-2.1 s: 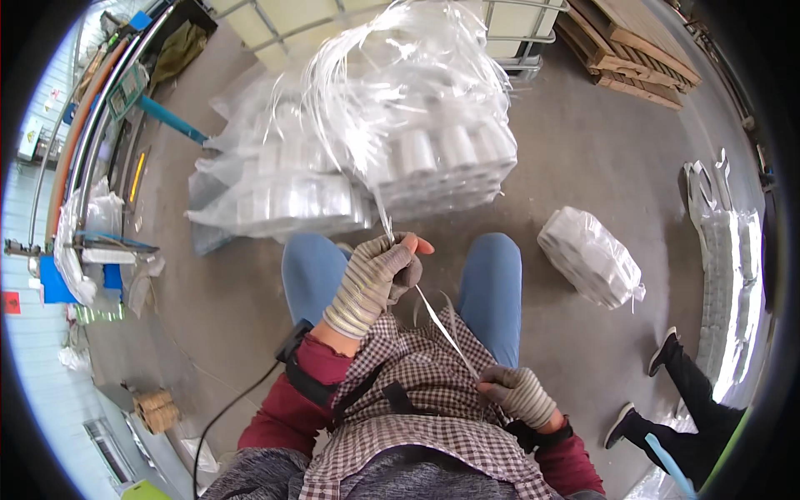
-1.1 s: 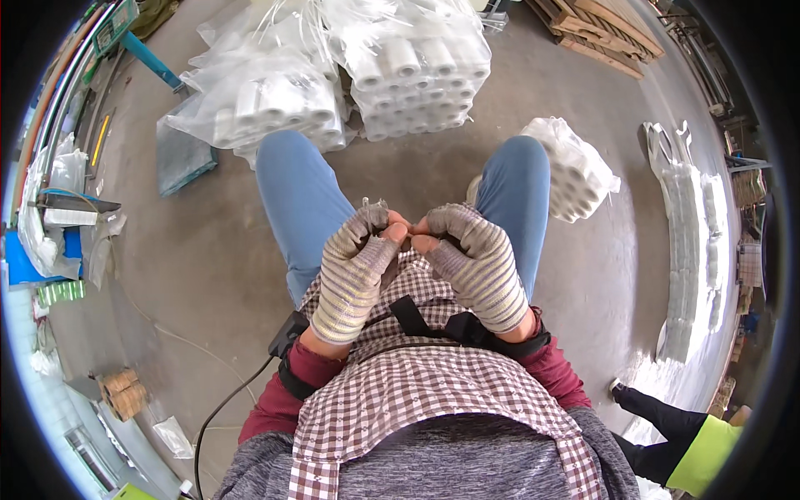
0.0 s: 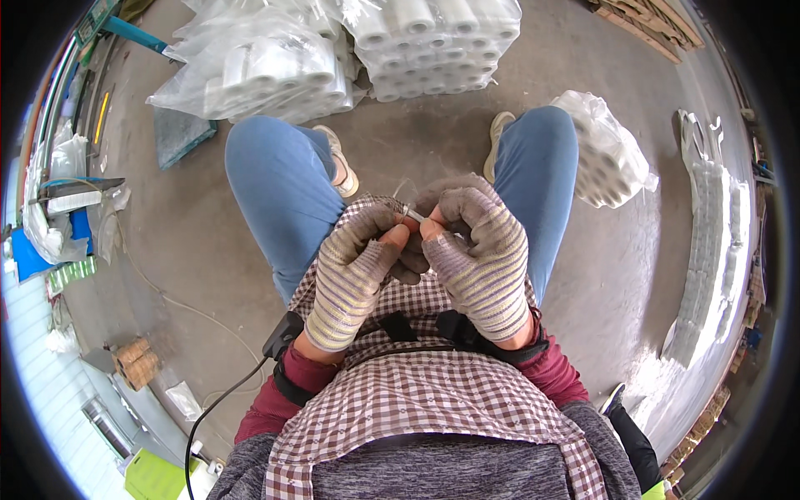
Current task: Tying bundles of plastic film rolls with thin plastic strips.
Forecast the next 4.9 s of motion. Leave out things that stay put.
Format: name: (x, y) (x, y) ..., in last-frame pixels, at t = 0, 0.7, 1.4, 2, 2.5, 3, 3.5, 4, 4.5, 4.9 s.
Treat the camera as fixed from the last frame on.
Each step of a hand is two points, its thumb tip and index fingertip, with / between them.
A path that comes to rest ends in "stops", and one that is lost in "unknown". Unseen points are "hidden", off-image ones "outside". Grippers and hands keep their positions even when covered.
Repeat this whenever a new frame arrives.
thin white plastic strip: (414, 215) (423, 234) (507, 62) (488, 51) (575, 160) (570, 156) (586, 189) (708, 232) (559, 215) (517, 169)
clear bag of film rolls: (431, 18) (431, 18) (434, 21) (435, 38) (430, 99) (412, 121) (444, 90) stops
left hand: (400, 228)/(411, 221) (383, 167)/(380, 163) (352, 43)/(338, 43) (359, 5)/outside (320, 74)/(309, 72) (288, 73)/(287, 65) (527, 181)/(539, 162) (627, 228)/(637, 211) (532, 214)/(535, 220) (409, 80)/(415, 34)
right hand: (429, 227)/(438, 224) (426, 195)/(425, 172) (531, 23)/(529, 22) (532, 10)/(532, 13) (550, 96)/(541, 100) (596, 135)/(589, 140) (628, 173)/(615, 183) (738, 227)/(737, 219) (584, 176)/(583, 160) (545, 96)/(550, 88)

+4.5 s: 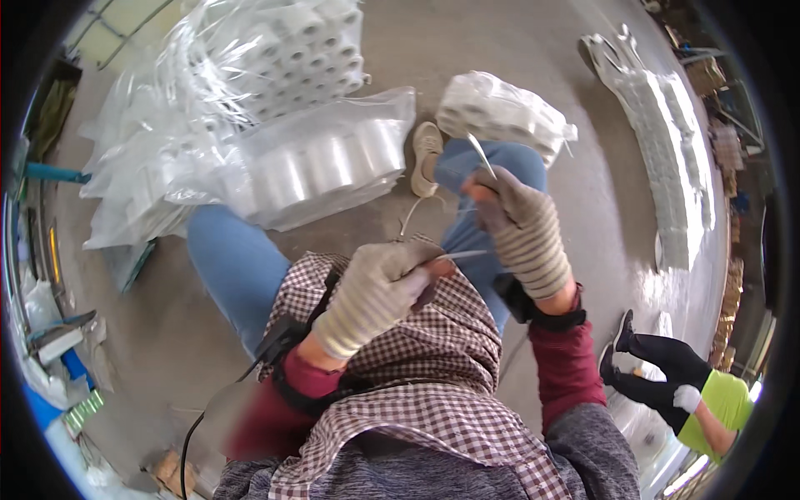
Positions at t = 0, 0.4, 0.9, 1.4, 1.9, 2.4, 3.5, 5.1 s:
thin white plastic strip: (465, 254) (416, 207) (403, 180) (426, 235) (427, 210) (474, 154) (430, 221) (357, 261)
clear bag of film rolls: (312, 165) (312, 165) (328, 178) (302, 182) (295, 183) (293, 180) (317, 181) (355, 165)
left hand: (433, 269)/(441, 270) (277, 164)/(261, 118) (290, 173)/(289, 172) (344, 174)/(345, 161) (358, 168)/(357, 149) (389, 169)/(386, 147) (277, 177)/(275, 179) (344, 174)/(343, 168)
right hand: (481, 197)/(475, 179) (419, 114)/(422, 102) (419, 131)/(416, 118) (383, 168)/(391, 174) (404, 167)/(403, 157) (412, 146)/(410, 155) (398, 165)/(401, 154) (345, 159)/(343, 145)

